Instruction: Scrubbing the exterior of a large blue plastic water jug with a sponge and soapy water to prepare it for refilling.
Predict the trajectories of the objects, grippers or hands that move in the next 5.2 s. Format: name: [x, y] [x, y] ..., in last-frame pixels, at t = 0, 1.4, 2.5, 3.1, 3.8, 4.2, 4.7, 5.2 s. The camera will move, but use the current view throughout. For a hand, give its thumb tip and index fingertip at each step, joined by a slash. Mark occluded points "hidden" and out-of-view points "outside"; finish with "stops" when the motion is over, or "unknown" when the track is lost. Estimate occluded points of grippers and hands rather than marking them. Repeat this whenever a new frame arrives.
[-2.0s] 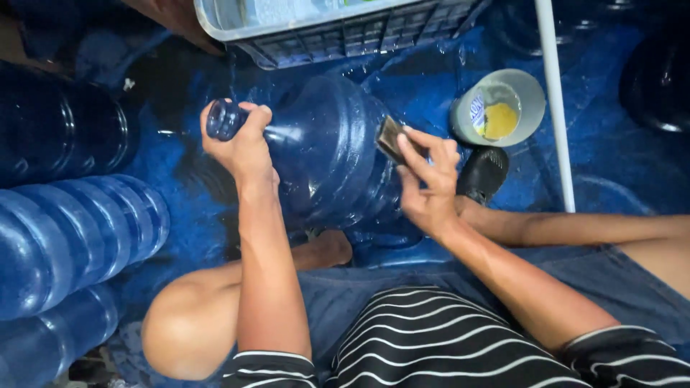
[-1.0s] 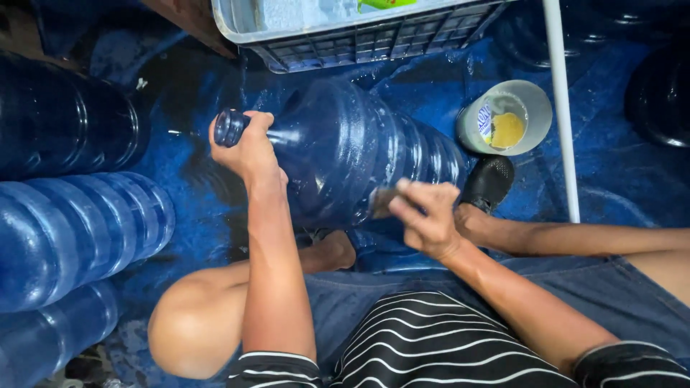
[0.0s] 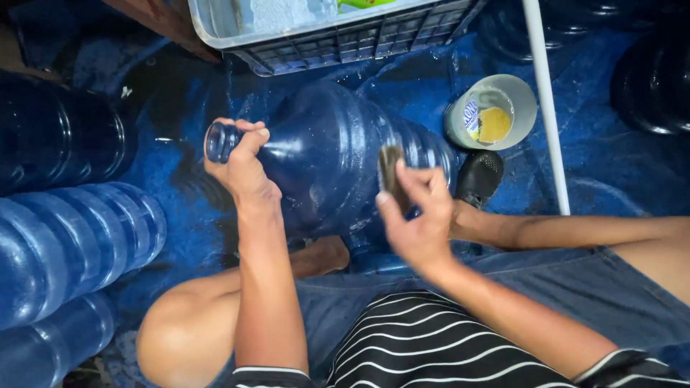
large blue plastic water jug: [332, 158] [329, 168] [325, 149] [326, 150] [329, 140] [321, 144] [329, 155] [328, 153]
dark scrubbing sponge: [392, 176] [396, 153] [391, 114] [386, 159] [353, 195] [371, 156] [396, 123] [386, 184]
left hand: [271, 136]/[235, 126] [273, 132]/[226, 114] [286, 145]/[243, 125] [274, 142]/[232, 121] [257, 134]/[217, 118] [265, 139]/[225, 119] [273, 153]/[238, 125] [273, 148]/[235, 123]
right hand: [384, 191]/[396, 161] [396, 178]/[391, 158] [391, 143]/[400, 114] [392, 177]/[394, 153] [381, 193]/[367, 186] [389, 166]/[384, 146] [403, 145]/[398, 118] [379, 200]/[392, 166]

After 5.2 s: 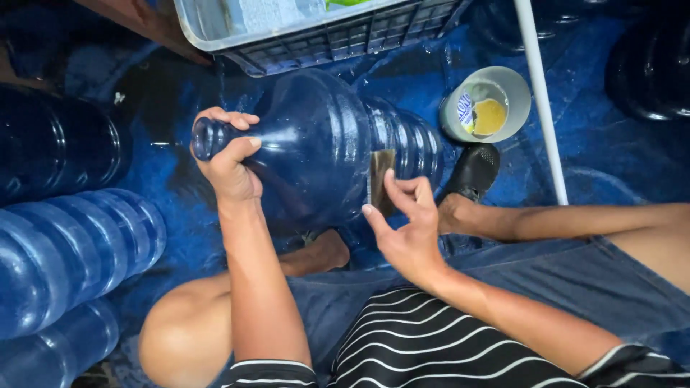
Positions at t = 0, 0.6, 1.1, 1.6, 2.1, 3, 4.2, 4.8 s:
dark scrubbing sponge: [381, 178] [374, 172] [378, 109] [373, 97] [390, 107] [399, 117] [376, 133] [380, 125]
left hand: [265, 146]/[225, 123] [259, 146]/[220, 122] [249, 151]/[210, 129] [246, 143]/[207, 128] [254, 143]/[215, 125] [255, 148]/[217, 124] [222, 134]/[192, 137] [214, 126]/[184, 139]
right hand: [374, 195]/[387, 160] [368, 186]/[376, 156] [382, 135]/[378, 116] [384, 116]/[383, 100] [394, 134]/[396, 105] [410, 135]/[398, 111] [396, 144]/[386, 128] [402, 142]/[386, 128]

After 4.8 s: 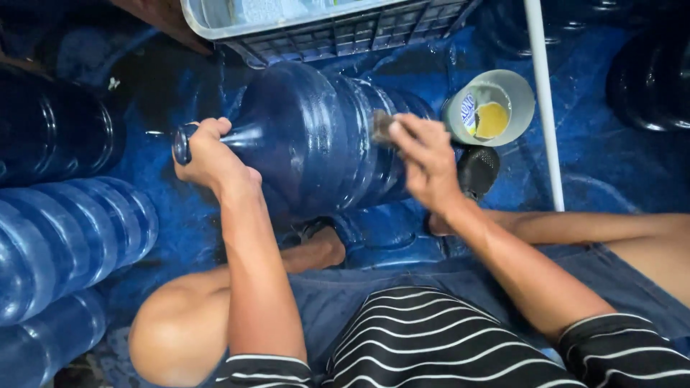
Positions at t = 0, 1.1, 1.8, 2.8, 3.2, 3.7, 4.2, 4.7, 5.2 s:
large blue plastic water jug: [315, 140] [317, 135] [318, 134] [323, 143] [324, 135] [326, 129] [325, 138] [326, 145] [327, 144]
dark scrubbing sponge: [384, 127] [370, 157] [392, 126] [393, 100] [395, 139] [392, 146] [390, 145] [408, 119] [389, 116]
left hand: [219, 120]/[188, 132] [208, 122]/[180, 158] [217, 122]/[194, 135] [256, 121]/[227, 124] [225, 99]/[194, 135] [232, 131]/[206, 128] [235, 134]/[208, 123] [248, 138]/[220, 116] [252, 137]/[224, 115]
right hand: [405, 145]/[390, 130] [406, 172]/[382, 151] [401, 155]/[396, 131] [397, 119]/[401, 101] [389, 153]/[397, 128] [383, 160]/[396, 134] [403, 150]/[396, 129] [414, 137]/[407, 118] [408, 132]/[398, 110]

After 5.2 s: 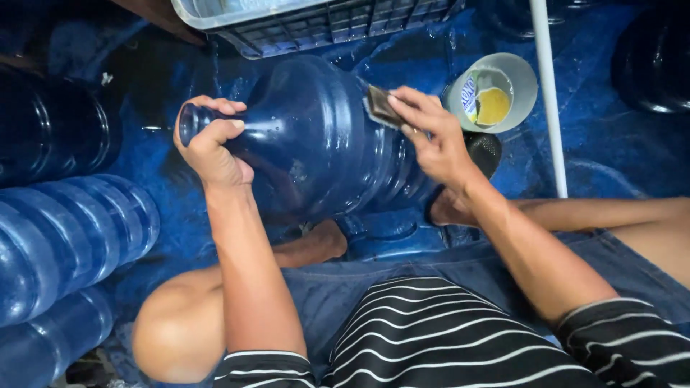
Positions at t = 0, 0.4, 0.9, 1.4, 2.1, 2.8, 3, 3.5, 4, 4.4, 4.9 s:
large blue plastic water jug: [320, 138] [320, 131] [318, 132] [316, 126] [318, 119] [316, 135] [315, 132] [323, 136] [332, 125] [325, 122] [323, 129]
dark scrubbing sponge: [384, 107] [388, 135] [403, 119] [373, 138] [390, 118] [401, 96] [365, 111] [406, 99] [422, 94] [435, 89] [400, 111]
left hand: [243, 132]/[213, 110] [229, 122]/[202, 116] [209, 123]/[175, 132] [203, 119]/[186, 125] [198, 113]/[187, 135] [215, 121]/[181, 127] [223, 121]/[194, 122] [225, 127]/[201, 121] [254, 116]/[220, 112] [245, 118]/[216, 117] [231, 119]/[211, 124]
right hand: [403, 122]/[392, 100] [404, 146]/[397, 129] [408, 143]/[396, 127] [401, 164]/[383, 143] [402, 165]/[383, 137] [408, 120]/[394, 96] [391, 122]/[376, 98] [424, 117]/[408, 92] [476, 108]/[482, 103] [447, 104]/[455, 85] [395, 130]/[401, 103]

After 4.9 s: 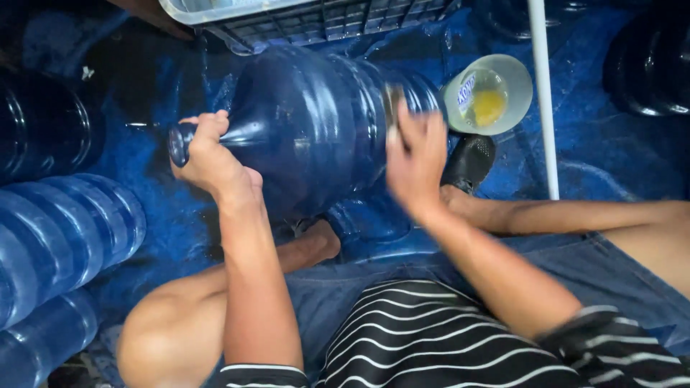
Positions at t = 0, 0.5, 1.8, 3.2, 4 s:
large blue plastic water jug: [315, 129] [312, 124] [308, 115] [315, 130] [316, 127]
dark scrubbing sponge: [394, 110] [378, 159] [377, 150] [356, 111] [331, 147]
left hand: [218, 119]/[198, 124] [194, 119]/[181, 131] [193, 117]/[184, 141] [214, 112]/[195, 116] [218, 110]/[193, 112]
right hand: [388, 129]/[394, 102] [369, 168]/[381, 139] [389, 182]/[371, 154] [363, 140]/[353, 107] [372, 156]/[349, 142]

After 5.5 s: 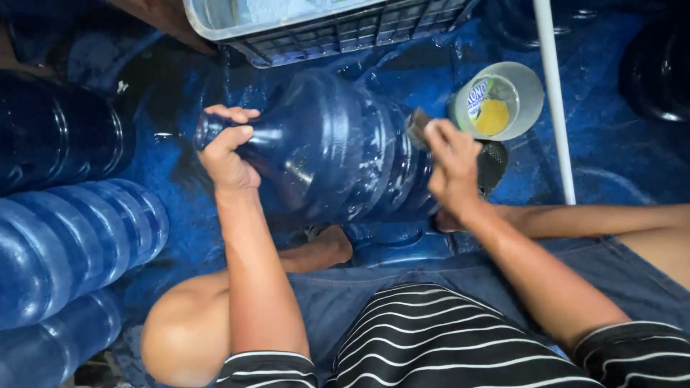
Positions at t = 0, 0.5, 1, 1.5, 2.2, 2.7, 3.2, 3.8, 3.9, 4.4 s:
large blue plastic water jug: [329, 148] [329, 143] [322, 135] [319, 133] [317, 142] [314, 135] [311, 141] [312, 159] [312, 160] [316, 168]
dark scrubbing sponge: [420, 127] [488, 94] [484, 100] [410, 132] [410, 115] [398, 153] [416, 119] [386, 153] [410, 135] [377, 156]
left hand: [254, 135]/[228, 117] [238, 159]/[211, 131] [225, 151]/[194, 127] [221, 139]/[192, 126] [235, 123]/[199, 123] [202, 114]/[174, 133] [207, 119]/[177, 127] [207, 120]/[168, 130] [201, 121]/[167, 142] [211, 119]/[182, 124]
right hand: [436, 153]/[418, 131] [493, 102]/[497, 93] [481, 111]/[489, 104] [402, 152]/[409, 123] [408, 134]/[415, 112] [399, 166]/[406, 140] [421, 147]/[408, 129] [410, 162]/[395, 147] [416, 157]/[403, 139] [408, 165]/[391, 149]

